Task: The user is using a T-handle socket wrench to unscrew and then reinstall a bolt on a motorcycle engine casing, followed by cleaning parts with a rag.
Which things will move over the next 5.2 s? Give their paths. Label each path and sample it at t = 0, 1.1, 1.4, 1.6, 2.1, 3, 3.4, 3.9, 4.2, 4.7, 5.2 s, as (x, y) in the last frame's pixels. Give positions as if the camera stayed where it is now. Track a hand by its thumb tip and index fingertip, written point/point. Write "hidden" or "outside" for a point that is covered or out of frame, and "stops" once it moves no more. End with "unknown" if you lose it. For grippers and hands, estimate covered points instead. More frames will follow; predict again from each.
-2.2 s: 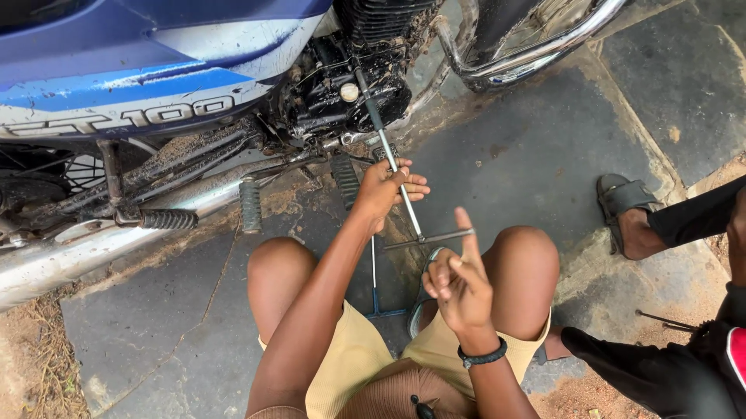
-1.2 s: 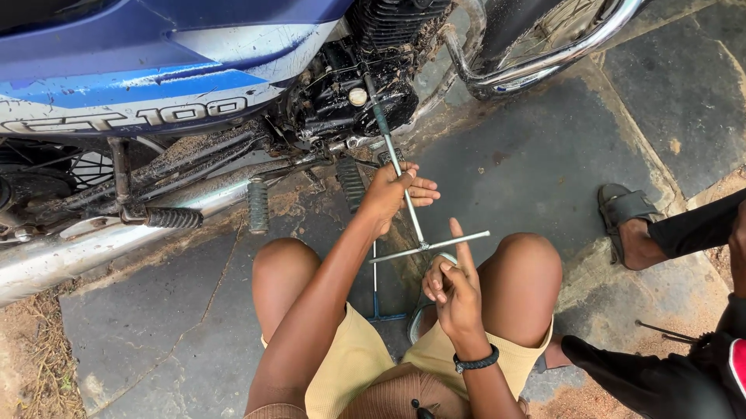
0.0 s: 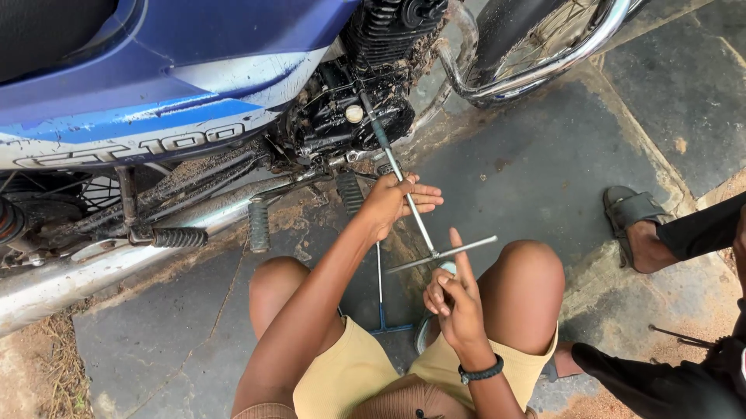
silver T-handle socket wrench: (400, 177) (402, 178) (403, 176) (403, 178) (401, 177) (406, 180) (407, 184) (383, 258) (398, 252) (401, 268) (405, 264)
left hand: (413, 172)/(421, 181) (413, 174)/(423, 180) (415, 175)/(422, 184) (415, 173)/(426, 179) (415, 174)/(424, 183) (419, 179)/(426, 187) (418, 187)/(421, 195) (407, 259)/(402, 253) (422, 258)/(414, 253) (426, 270)/(417, 264) (431, 269)/(422, 264)
right hand: (440, 275)/(448, 231) (437, 277)/(457, 233) (416, 288)/(424, 248) (434, 281)/(456, 239) (417, 295)/(432, 250) (426, 285)/(438, 246) (431, 288)/(427, 258) (392, 117)/(375, 95) (380, 109)/(372, 95) (379, 108)/(382, 101) (380, 102)/(391, 92)

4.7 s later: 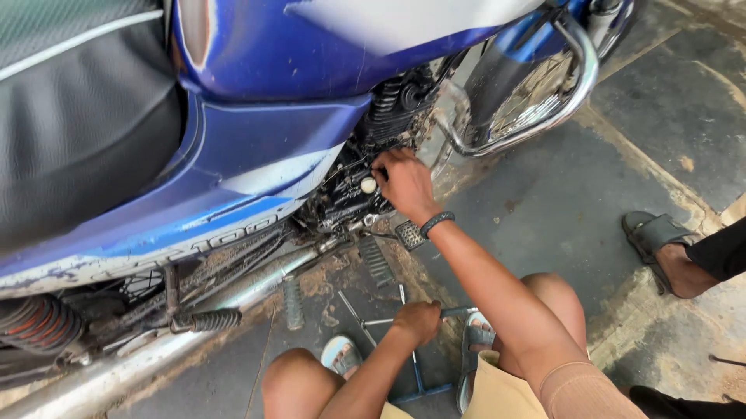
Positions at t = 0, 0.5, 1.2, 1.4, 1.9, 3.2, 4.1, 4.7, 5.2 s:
silver T-handle socket wrench: (416, 317) (420, 311) (418, 311) (421, 309) (424, 307) (401, 262) (407, 242) stops
left hand: (441, 316)/(432, 310) (447, 315)/(436, 309) (447, 316)/(437, 311) (448, 315)/(438, 311) (449, 312)/(441, 308) (402, 218)/(414, 233) (402, 210)/(415, 217) (401, 215)/(413, 217) (407, 219)/(412, 215)
right hand: (378, 168)/(380, 162) (379, 163)/(388, 154) (381, 162)/(390, 156) (381, 162)/(390, 157) (377, 161)/(386, 153) (434, 328)/(419, 315) (451, 306)/(434, 292) (445, 298)/(432, 286) (441, 302)/(432, 292)

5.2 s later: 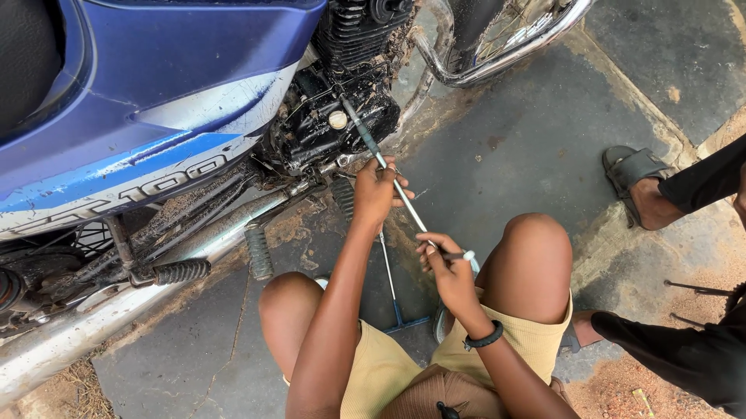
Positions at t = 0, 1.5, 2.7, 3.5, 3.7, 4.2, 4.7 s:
silver T-handle socket wrench: (396, 184) (394, 183) (391, 183) (392, 194) (397, 186) (446, 246) (426, 256)
left hand: (391, 165)/(397, 161) (387, 162)/(397, 160) (397, 177)/(401, 174) (398, 183)/(402, 180) (401, 180)/(403, 184) (344, 108)/(341, 89) (397, 144)/(398, 136)
right hand: (428, 249)/(418, 239) (435, 249)/(425, 236) (431, 261)/(432, 234) (433, 274)/(423, 266) (425, 277)/(424, 270) (444, 263)/(445, 259) (427, 272)/(427, 267)

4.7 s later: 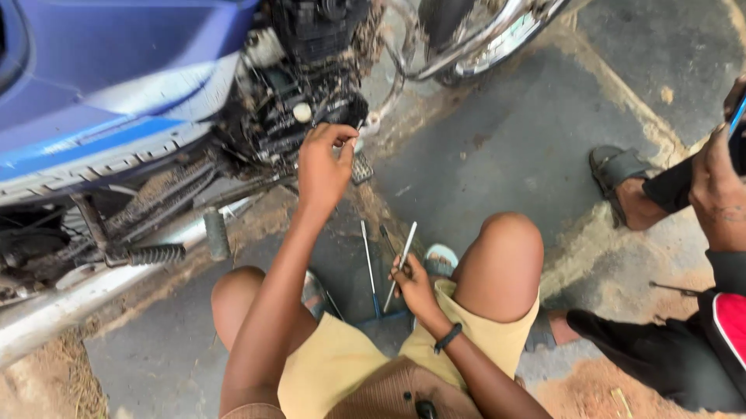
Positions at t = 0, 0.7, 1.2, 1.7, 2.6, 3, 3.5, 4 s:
silver T-handle socket wrench: (395, 254) (383, 273) (377, 271) (382, 276) stops
long silver bolt: (347, 140) (310, 213) (343, 213) (380, 229) (355, 189) (317, 169) (326, 183) (328, 178)
left hand: (351, 142)/(351, 134) (302, 227)/(291, 212) (332, 228)/(325, 211) (356, 250)/(361, 236) (323, 207)/(323, 184) (306, 194)/(306, 169) (329, 198)/(326, 180) (321, 193)/(316, 174)
right hand: (393, 270)/(394, 265) (370, 324)/(372, 319) (367, 324)/(370, 321) (384, 241)/(380, 231) (377, 159)/(377, 184) (326, 178)/(332, 172) (327, 189)/(335, 173) (341, 185)/(340, 171)

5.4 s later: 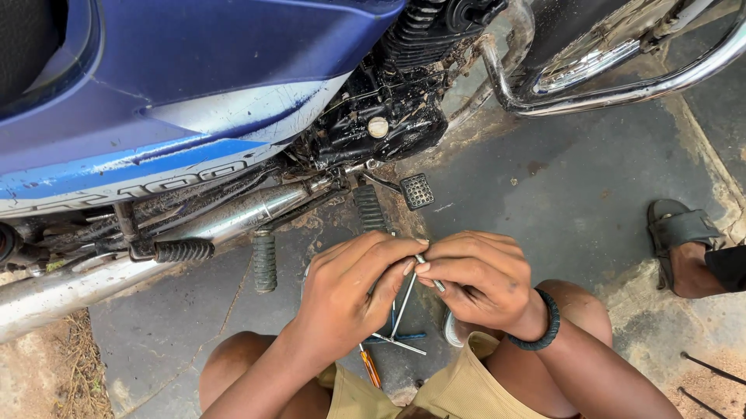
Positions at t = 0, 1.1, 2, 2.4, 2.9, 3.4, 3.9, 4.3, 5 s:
long silver bolt: (428, 270) (410, 274) (410, 259) (408, 266) (402, 273) (401, 269) (399, 258) (421, 232) (452, 212)
left hand: (411, 264)/(417, 239) (408, 289)/(404, 277) (407, 273)/(399, 269) (407, 271)/(398, 263) (401, 280)/(386, 273) (395, 273)/(390, 259) (392, 255)/(395, 241) (419, 240)/(426, 223) (448, 227)/(456, 208)
right hand: (417, 276)/(425, 264) (416, 270)/(417, 259) (412, 269)/(405, 249) (420, 272)/(409, 254) (411, 284)/(404, 269) (406, 275)/(408, 259) (473, 128)/(469, 131) (507, 19)/(483, 11) (495, 14)/(476, 19)

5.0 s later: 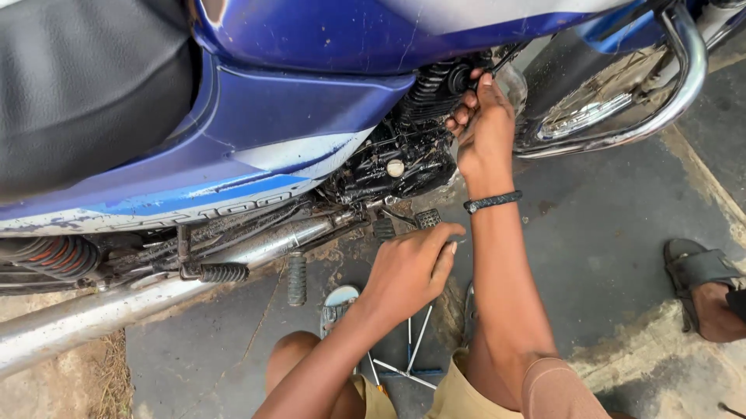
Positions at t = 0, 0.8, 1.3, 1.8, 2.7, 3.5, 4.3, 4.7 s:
long silver bolt: (456, 239) (455, 250) hidden hidden hidden hidden (408, 240) (418, 229)
left hand: (453, 252)/(460, 235) (447, 251)/(452, 239) (446, 253)/(454, 238) (440, 257)/(449, 243) (422, 262)/(428, 247) (419, 266)/(428, 249) (399, 248)/(401, 230) (411, 238)/(409, 225)
right hand: (489, 75)/(473, 79) (488, 78)/(475, 76) (557, 81)/(548, 72) (491, 94)/(487, 83) (467, 103)/(463, 99) (475, 91)/(481, 95) (418, 245)/(411, 239) (444, 229)/(437, 215)

